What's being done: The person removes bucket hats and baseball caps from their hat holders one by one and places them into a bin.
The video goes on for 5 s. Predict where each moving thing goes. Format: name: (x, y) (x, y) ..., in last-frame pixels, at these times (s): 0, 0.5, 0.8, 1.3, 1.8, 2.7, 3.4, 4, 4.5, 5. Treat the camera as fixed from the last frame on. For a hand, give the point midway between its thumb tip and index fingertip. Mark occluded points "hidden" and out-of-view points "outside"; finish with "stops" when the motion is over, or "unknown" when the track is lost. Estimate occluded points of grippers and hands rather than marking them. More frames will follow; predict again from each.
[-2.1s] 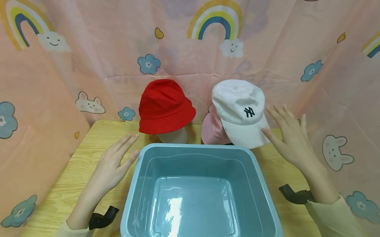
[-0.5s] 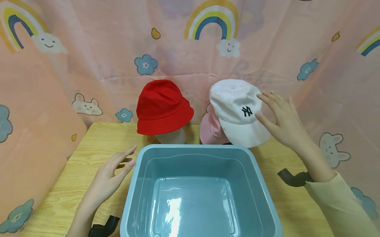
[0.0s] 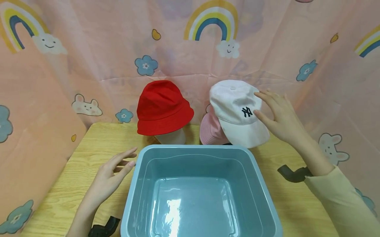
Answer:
right hand: (258, 103) (254, 97) (249, 92) (244, 86) (240, 85) (235, 90) (233, 93) (232, 95) (233, 93) (237, 89)

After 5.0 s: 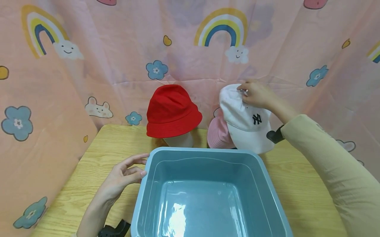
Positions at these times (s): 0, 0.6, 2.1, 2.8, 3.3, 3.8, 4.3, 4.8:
white baseball cap: (246, 117) (246, 116) (248, 110) (254, 104) (254, 101) (253, 103) (248, 105) (241, 113)
right hand: (245, 93) (249, 91) (264, 85) (275, 76) (279, 73) (279, 74) (278, 76) (274, 82)

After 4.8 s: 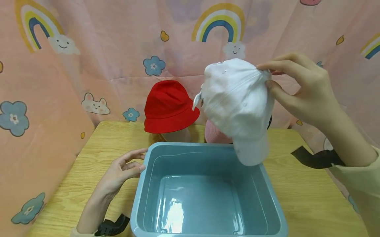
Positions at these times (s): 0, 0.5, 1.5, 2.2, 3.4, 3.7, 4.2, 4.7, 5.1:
white baseball cap: (239, 107) (232, 117) (220, 142) (216, 162) (203, 181) (205, 186) (204, 195) (202, 198) (200, 200)
right hand: (270, 78) (266, 86) (256, 116) (243, 138) (223, 159) (220, 164) (219, 175) (215, 181) (212, 185)

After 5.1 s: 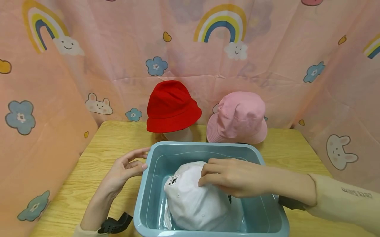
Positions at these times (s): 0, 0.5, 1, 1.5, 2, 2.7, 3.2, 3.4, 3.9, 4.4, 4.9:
right hand: (214, 183) (206, 182) (198, 184) (198, 194) (199, 197) (201, 197) (204, 189) (204, 185) (208, 173) (213, 163) (219, 152)

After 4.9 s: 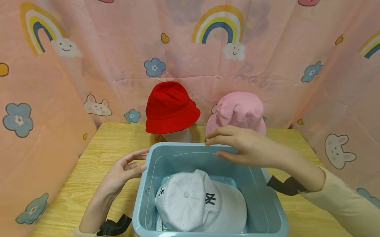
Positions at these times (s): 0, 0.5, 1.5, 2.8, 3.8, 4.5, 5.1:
right hand: (217, 152) (223, 142) (232, 125) (240, 109) (242, 103) stops

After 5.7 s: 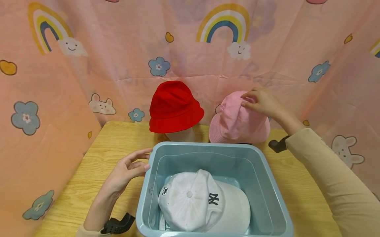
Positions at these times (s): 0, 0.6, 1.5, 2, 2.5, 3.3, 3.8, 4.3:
pink hat: (240, 118) (241, 118) (239, 116) (242, 111) (245, 108) (247, 105) (251, 104) (251, 104)
right hand: (247, 102) (248, 101) (253, 95) (259, 86) (263, 82) (268, 79) (272, 76) (274, 74)

